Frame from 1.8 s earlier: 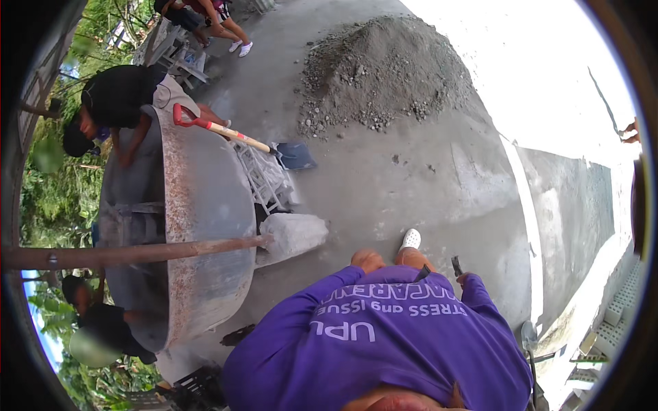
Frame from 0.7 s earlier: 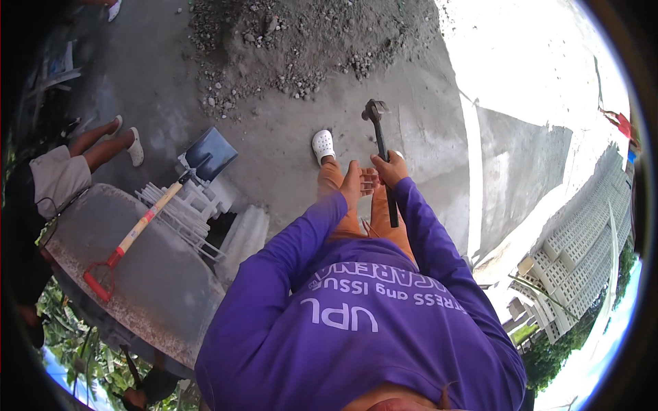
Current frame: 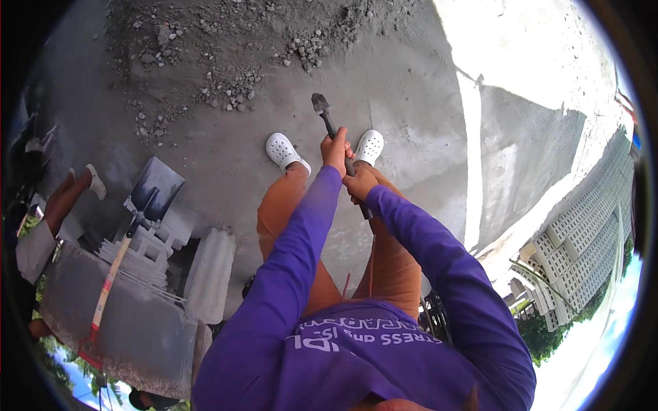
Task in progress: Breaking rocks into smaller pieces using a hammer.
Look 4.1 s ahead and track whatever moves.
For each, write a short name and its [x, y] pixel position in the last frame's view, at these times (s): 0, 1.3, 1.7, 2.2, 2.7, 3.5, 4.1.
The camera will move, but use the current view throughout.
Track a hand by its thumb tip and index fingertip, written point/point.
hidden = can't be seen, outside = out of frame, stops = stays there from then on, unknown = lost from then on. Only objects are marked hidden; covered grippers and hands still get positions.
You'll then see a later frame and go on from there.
black claw hammer: [332, 130] [361, 58] [345, 62] [341, 64] [343, 62] [350, 61] [352, 63]
left hand: [345, 128]/[342, 138] [372, 66]/[366, 75] [359, 62]/[355, 70] [354, 63]/[351, 71] [356, 63]/[353, 71] [365, 64]/[359, 72] [364, 61]/[360, 72]
right hand: [344, 177]/[348, 179] [356, 90]/[356, 88] [356, 90]/[359, 94] [352, 89]/[355, 90] [351, 91]/[356, 94] [357, 91]/[360, 95] [357, 92]/[361, 96]

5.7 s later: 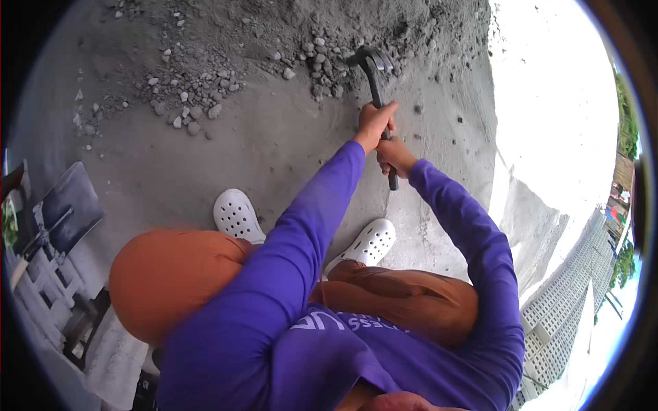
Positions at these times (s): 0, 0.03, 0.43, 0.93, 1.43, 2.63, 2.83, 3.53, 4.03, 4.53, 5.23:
black claw hammer: [376, 98] [374, 102] [371, 106] [352, 102] [359, 113] [353, 141] [377, 141] [398, 134] [371, 135] [362, 129] [382, 128]
left hand: [398, 105]/[390, 118] [394, 110]/[386, 124] [388, 111]/[382, 121] [366, 99]/[367, 112] [378, 112]/[373, 124] [376, 146]/[370, 158] [397, 153]/[389, 165] [416, 155]/[402, 165] [387, 146]/[380, 158] [382, 136]/[373, 148] [401, 141]/[390, 154]
right hand: [372, 142]/[378, 148] [369, 147]/[377, 154] [364, 159]/[371, 162] [375, 169]/[378, 176] [367, 184]/[369, 192] [365, 194]/[373, 200] [372, 199]/[378, 207] [377, 190]/[381, 190] [364, 192]/[367, 201] [361, 181]/[363, 193] [370, 183]/[371, 191]

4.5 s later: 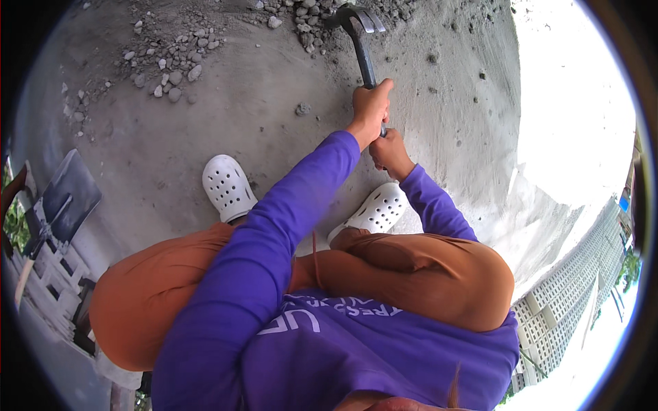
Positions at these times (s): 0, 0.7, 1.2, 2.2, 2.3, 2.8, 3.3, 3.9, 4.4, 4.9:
black claw hammer: [367, 74] [390, 72] [380, 68] [383, 55] [362, 67] [424, 34] [432, 27] [411, 31] [387, 52] [400, 61]
left hand: [391, 82]/[379, 95] [414, 87]/[400, 103] [405, 83]/[392, 94] [409, 72]/[393, 88] [385, 71]/[374, 87] [443, 66]/[419, 78] [445, 60]/[425, 76] [429, 57]/[417, 78] [409, 65]/[399, 79] [419, 83]/[407, 96]
right hand: [367, 135]/[370, 149] [377, 137]/[378, 146] [374, 136]/[378, 149] [370, 121]/[374, 129] [361, 133]/[368, 143] [385, 97]/[384, 96] [390, 103]/[389, 107] [386, 112]/[385, 116] [379, 129]/[382, 137] [379, 140]/[384, 142]

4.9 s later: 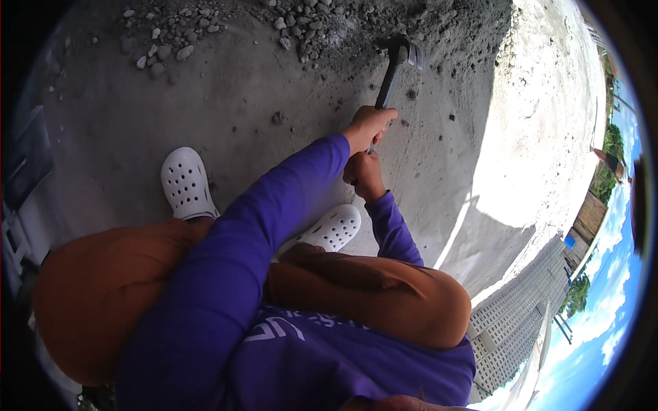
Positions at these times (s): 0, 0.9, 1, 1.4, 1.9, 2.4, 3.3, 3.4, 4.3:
black claw hammer: [385, 92] [419, 107] [445, 109] [377, 106] [374, 91] [442, 106] [373, 62] [375, 77] [429, 81]
left hand: [397, 116]/[383, 125] [419, 139]/[403, 149] [438, 139]/[421, 146] [390, 125]/[380, 136] [389, 106]/[376, 118] [437, 127]/[416, 137] [393, 77]/[378, 86] [395, 92]/[380, 102] [436, 113]/[416, 118]
right hand: [346, 162]/[350, 165] [366, 168]/[362, 172] [375, 154]/[372, 149] [351, 166]/[351, 176] [350, 155]/[351, 166] [371, 144]/[370, 142] [351, 122]/[354, 134] [350, 138]/[353, 150] [373, 131]/[368, 133]

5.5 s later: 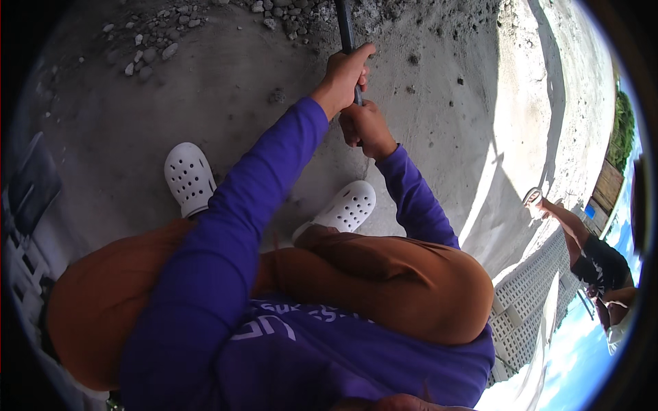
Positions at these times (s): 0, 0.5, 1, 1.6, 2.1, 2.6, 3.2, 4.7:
black claw hammer: [347, 39] [359, 64] [352, 57] [331, 75] outside outside outside [290, 10]
left hand: [374, 50]/[362, 62] [364, 38]/[365, 49] [356, 58]/[355, 66] [361, 81]/[338, 82] [382, 67]/[362, 67] [398, 64]/[366, 61] [426, 60]/[384, 60] [359, 42]/[332, 57]
right hand: [339, 108]/[349, 120] [355, 109]/[360, 124] [355, 87]/[351, 80] [345, 129]/[333, 137] [352, 93]/[344, 102] [376, 87]/[350, 95] [379, 80]/[353, 88] [337, 77]/[324, 98]

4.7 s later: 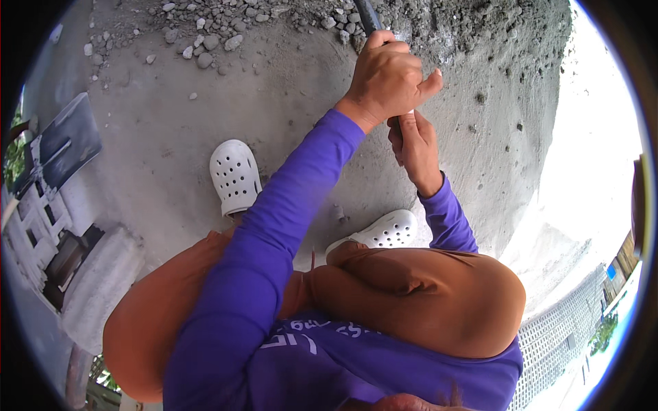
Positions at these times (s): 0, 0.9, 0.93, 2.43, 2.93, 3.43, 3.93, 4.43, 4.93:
black claw hammer: [372, 26] [372, 45] [375, 43] [428, 36] [480, 51] [513, 54] [417, 42] [393, 43] [380, 61]
left hand: [438, 77]/[408, 86] [422, 87]/[395, 96] [425, 87]/[398, 97] [465, 102]/[430, 102] [491, 125]/[454, 119] [521, 160]/[480, 140] [468, 108]/[432, 107] [445, 98]/[414, 101] [429, 110]/[400, 119]
right hand: [409, 108]/[392, 124] [395, 113]/[380, 129] [399, 112]/[385, 128] [423, 118]/[405, 126] [442, 135]/[423, 129] [462, 151]/[441, 135] [430, 129]/[406, 134] [412, 119]/[393, 136] [399, 134]/[385, 145]

